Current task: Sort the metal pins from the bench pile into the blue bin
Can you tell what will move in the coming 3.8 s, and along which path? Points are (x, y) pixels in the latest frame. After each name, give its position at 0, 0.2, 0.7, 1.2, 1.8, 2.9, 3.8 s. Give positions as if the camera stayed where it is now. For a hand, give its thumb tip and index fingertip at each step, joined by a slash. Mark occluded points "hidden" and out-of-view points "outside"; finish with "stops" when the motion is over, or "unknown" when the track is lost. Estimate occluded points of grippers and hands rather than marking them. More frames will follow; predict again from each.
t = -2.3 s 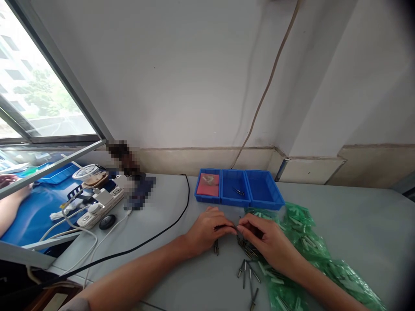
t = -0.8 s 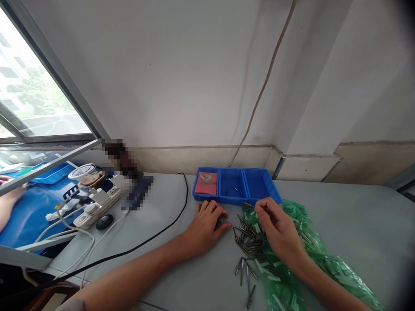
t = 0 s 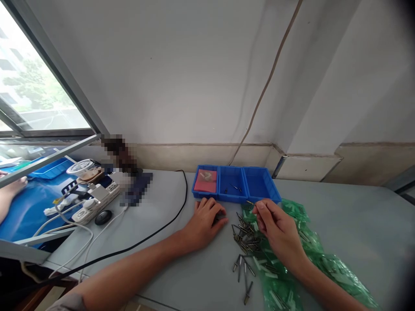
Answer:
right hand: (257, 203)/(254, 213) (254, 203)/(251, 204) (253, 204)/(248, 203) (252, 205)/(254, 207) (254, 203)/(246, 204) (252, 207)/(245, 207) (252, 200)/(246, 204)

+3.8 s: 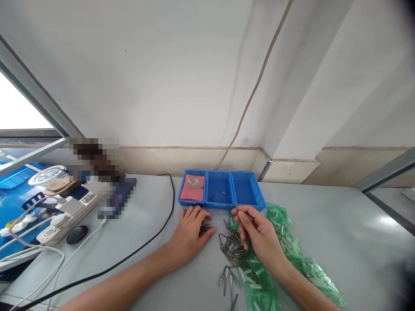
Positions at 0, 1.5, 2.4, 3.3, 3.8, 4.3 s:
left hand: (212, 229)/(210, 223) (216, 230)/(212, 225) (206, 236)/(215, 228) (208, 228)/(215, 223) (210, 226)/(215, 226) (211, 228)/(216, 229)
right hand: (238, 211)/(233, 214) (240, 209)/(242, 222) (225, 229)/(222, 230) (222, 229)/(221, 233) (224, 227)/(221, 230) (226, 227)/(223, 231)

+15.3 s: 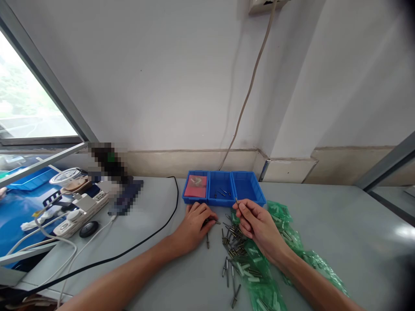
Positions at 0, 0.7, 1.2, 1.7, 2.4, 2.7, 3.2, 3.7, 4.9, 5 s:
metal pin: (237, 202) (236, 204) (230, 209) (232, 201) (225, 193) hidden hidden hidden hidden hidden
metal pin: (216, 223) (216, 222) (217, 222) (219, 222) (219, 223) (220, 222) (220, 221) (233, 209) (237, 208) (237, 208)
right hand: (238, 203)/(234, 208) (235, 205)/(237, 210) (229, 212)/(235, 216) (235, 203)/(236, 205) (235, 203)/(235, 200) (229, 216)/(227, 216) (225, 222)/(223, 224) (236, 211)/(237, 216) (241, 207)/(239, 206) (241, 207)/(239, 206)

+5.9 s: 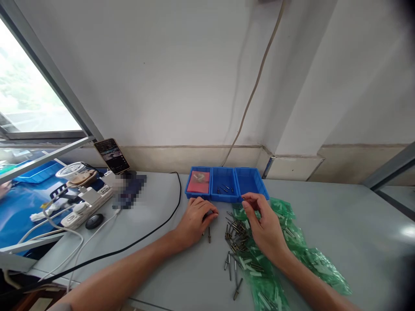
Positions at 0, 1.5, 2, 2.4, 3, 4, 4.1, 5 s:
metal pin: (243, 199) (237, 205) (235, 201) (234, 204) (234, 203) (235, 202) stops
right hand: (246, 201)/(242, 198) (239, 204)/(238, 212) (241, 204)/(235, 203) (238, 206)/(237, 208) (239, 205)/(234, 208) (240, 204)/(239, 206) stops

